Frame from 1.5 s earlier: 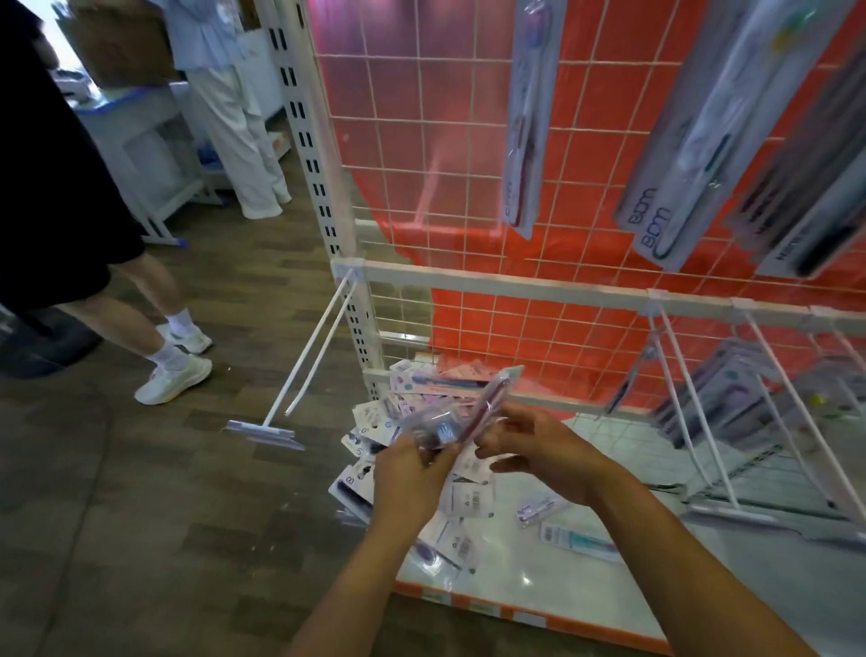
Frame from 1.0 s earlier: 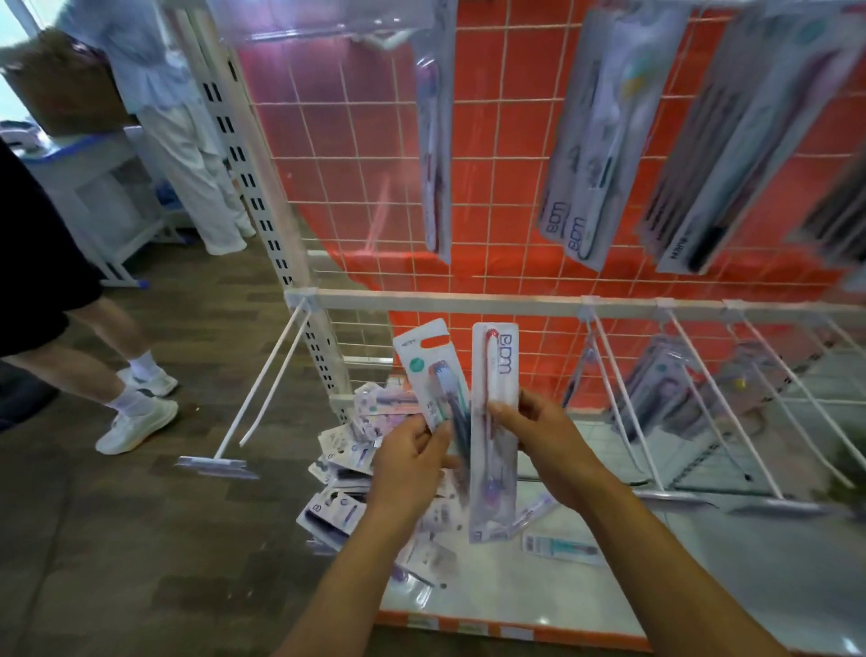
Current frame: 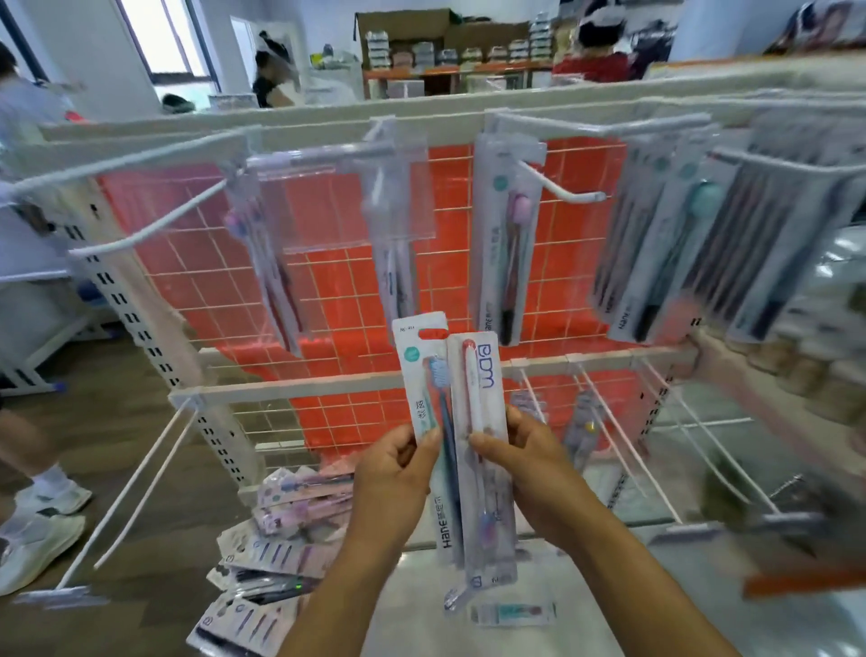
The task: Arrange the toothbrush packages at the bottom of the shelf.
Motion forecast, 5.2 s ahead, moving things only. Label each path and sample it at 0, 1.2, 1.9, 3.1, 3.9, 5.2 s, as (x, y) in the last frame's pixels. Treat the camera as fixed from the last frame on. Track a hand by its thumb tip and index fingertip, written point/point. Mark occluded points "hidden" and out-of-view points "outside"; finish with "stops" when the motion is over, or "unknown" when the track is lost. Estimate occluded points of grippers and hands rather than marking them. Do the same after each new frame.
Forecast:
blue Hane toothbrush package: (434, 436) (591, 371) (686, 364) (830, 323) outside (798, 242)
pink BOM toothbrush package: (483, 458) (654, 415) (606, 372) (734, 358) (787, 351) (769, 372)
left hand: (438, 421)/(449, 434) (662, 440)/(638, 388) (616, 395)/(611, 378) (745, 380)/(745, 366) (797, 372)/(801, 359) (778, 369)/(768, 350)
right hand: (467, 435)/(462, 407) (629, 399)/(624, 359) (688, 358)/(706, 354) (841, 320)/(860, 318) outside (802, 253)/(792, 266)

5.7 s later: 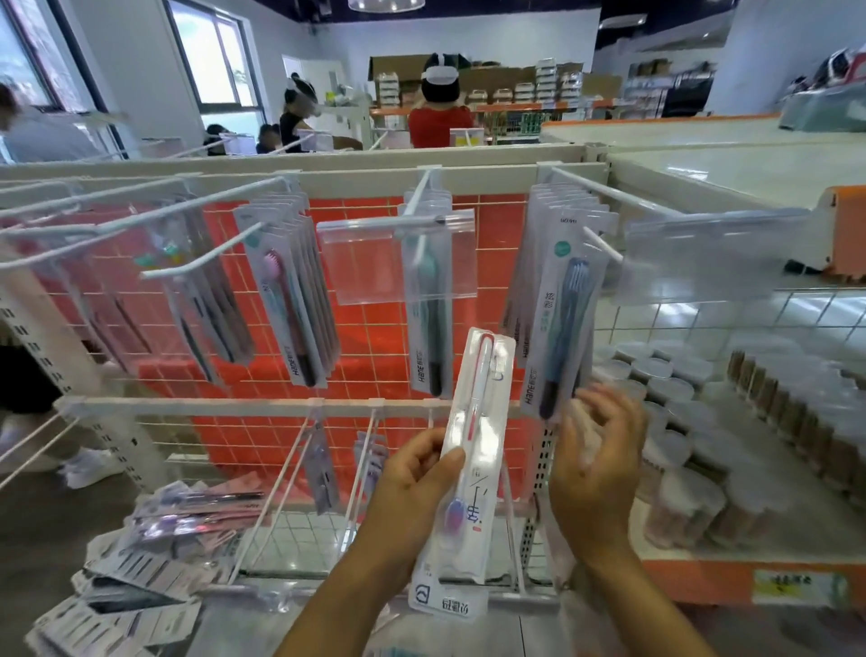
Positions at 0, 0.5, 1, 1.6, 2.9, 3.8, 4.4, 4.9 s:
pink BOM toothbrush package: (465, 471) (367, 542) (214, 470) (51, 476) outside outside outside outside
left hand: (462, 451)/(477, 437) (401, 493)/(415, 489) (256, 459)/(293, 462) (122, 456)/(163, 453) outside outside unknown
right hand: (570, 413)/(577, 391) (414, 494)/(376, 442) (295, 474)/(282, 452) (151, 456)/(155, 464) outside outside (72, 392)/(56, 390) (90, 445)/(82, 449)

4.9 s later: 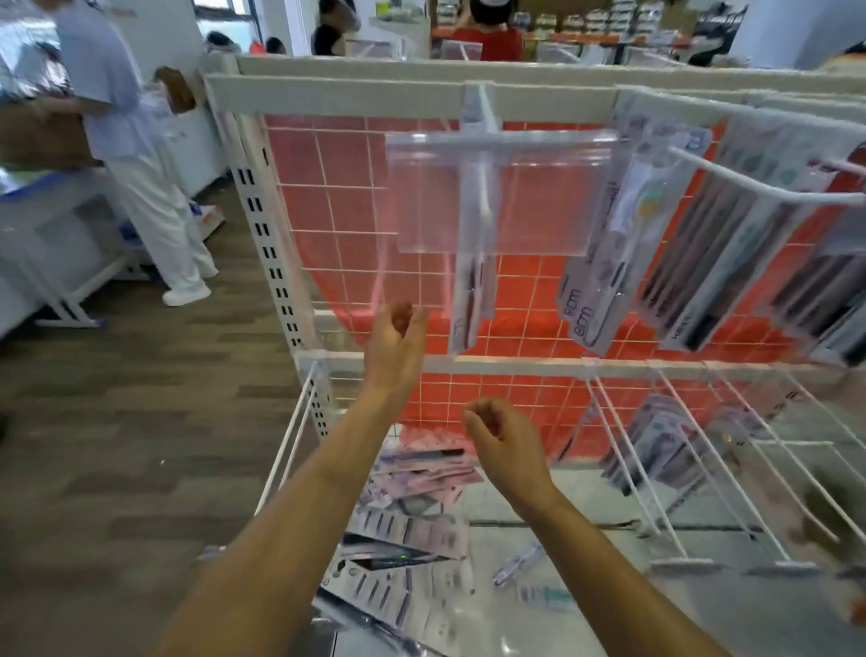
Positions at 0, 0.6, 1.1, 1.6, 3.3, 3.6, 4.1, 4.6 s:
yellow BOM toothbrush package: hidden hidden hidden hidden (426, 536) (443, 534) (491, 518) (535, 532)
yellow BOM toothbrush package: hidden hidden hidden hidden (486, 466) (488, 477) (515, 467) (545, 456)
left hand: (425, 303)/(420, 307) (386, 562)/(389, 546) (382, 620)/(400, 578) (392, 613)/(408, 582) (424, 526)/(416, 506) (430, 508)/(410, 462) (477, 500)/(465, 462) (526, 519)/(514, 493)
right hand: (465, 410)/(461, 415) (441, 554)/(438, 547) (426, 595)/(429, 573) (415, 556)/(419, 525) (487, 493)/(473, 487) (487, 496)/(471, 507) unknown

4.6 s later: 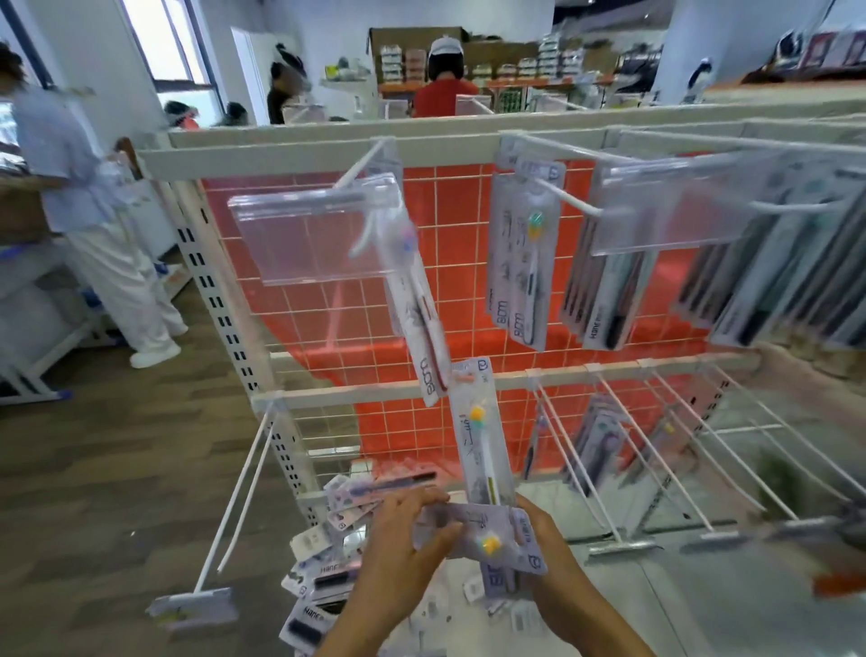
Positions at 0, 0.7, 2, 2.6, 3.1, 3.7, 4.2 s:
yellow BOM toothbrush package: (476, 534) (564, 504) (605, 578) (695, 613) (708, 622) (739, 641) (738, 653)
yellow BOM toothbrush package: (483, 461) (584, 459) (671, 569) (711, 612) (710, 591) (726, 559) (716, 533)
left hand: (466, 522)/(456, 499) (542, 500)/(558, 510) (577, 559)/(598, 559) (685, 606)/(681, 612) (692, 622)/(703, 615) (707, 581)/(709, 580) (713, 594)/(707, 576)
right hand: (605, 565)/(610, 524) (582, 486)/(573, 471) (682, 579)/(671, 585) (746, 641)/(701, 629) (711, 636)/(698, 602) (739, 591)/(775, 577) (732, 554)/(760, 540)

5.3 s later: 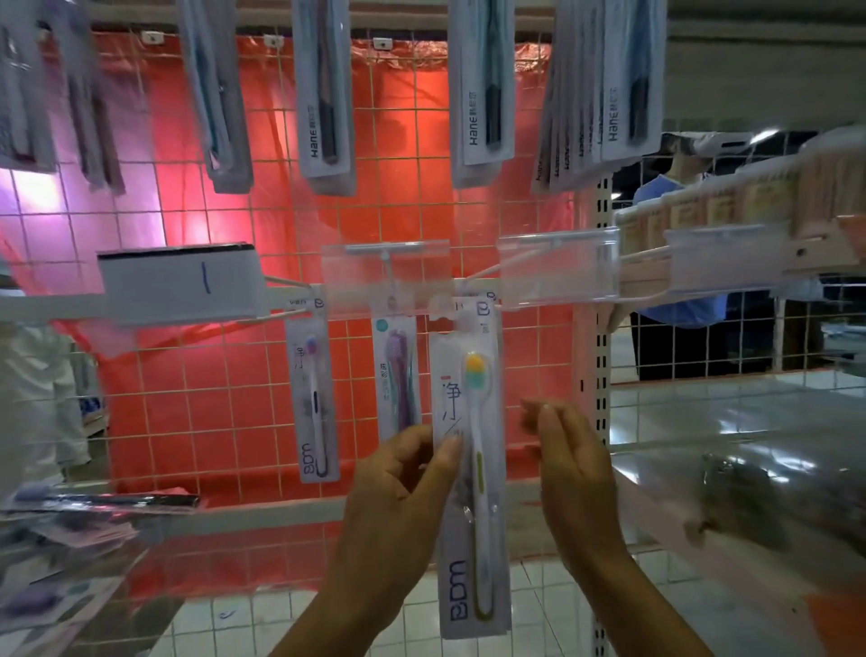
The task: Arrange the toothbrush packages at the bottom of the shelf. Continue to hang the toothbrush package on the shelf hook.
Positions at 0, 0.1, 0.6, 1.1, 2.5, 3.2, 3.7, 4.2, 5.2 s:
yellow BOM toothbrush package: (470, 463) (490, 465) (533, 445) (508, 424) (458, 406) stops
purple Hane toothbrush package: outside outside outside outside outside outside outside outside (93, 639)
yellow BOM toothbrush package: hidden hidden hidden hidden hidden outside outside outside (184, 565)
left hand: (460, 444)/(483, 435) (483, 448)/(504, 440) (528, 417)/(546, 409) (503, 401)/(509, 393) (20, 631)/(88, 586) outside outside outside (177, 519)/(179, 507)
right hand: (539, 401)/(513, 407) (553, 416)/(512, 418) (551, 406)/(525, 397) (506, 384)/(498, 384) (150, 650)/(179, 598) outside outside outside/(13, 539) (190, 471)/(161, 468)

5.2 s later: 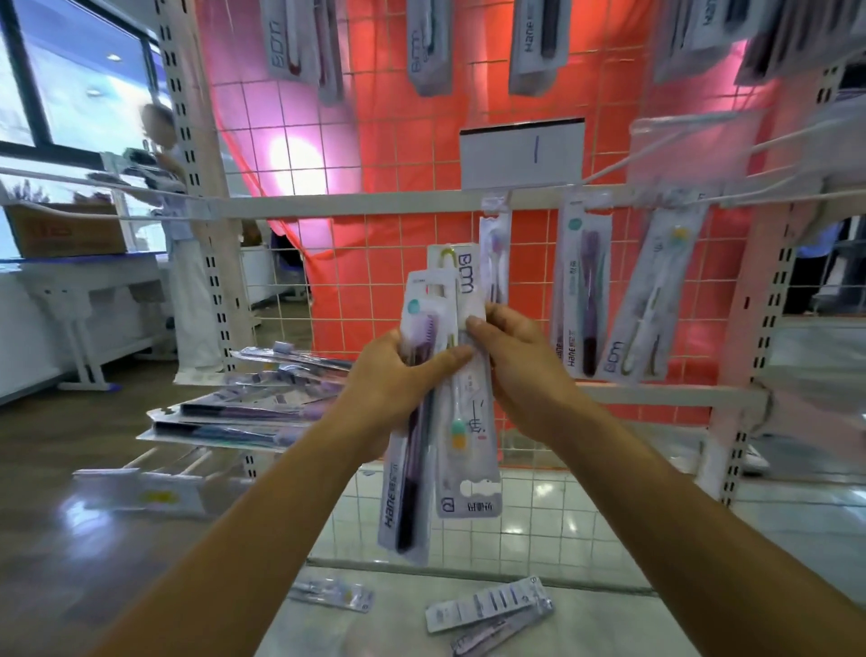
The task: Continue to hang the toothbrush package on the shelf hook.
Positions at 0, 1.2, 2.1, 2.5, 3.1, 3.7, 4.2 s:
purple Hane toothbrush package: (415, 417) (462, 388) (472, 437) (546, 427) (631, 403) (721, 355) (704, 362)
yellow BOM toothbrush package: (464, 382) (529, 378) (530, 354) (578, 317) (729, 321) (780, 311) (756, 322)
left hand: (471, 346)/(452, 345) (498, 344)/(472, 339) (504, 378)/(484, 377) (560, 355)/(539, 360) (656, 342)/(630, 339) (741, 291)/(729, 282) (726, 288)/(702, 277)
right hand: (464, 319)/(444, 314) (521, 403)/(518, 389) (531, 362)/(563, 275) (566, 341)/(575, 312) (736, 272)/(729, 278) (785, 258)/(769, 262) (753, 267)/(749, 276)

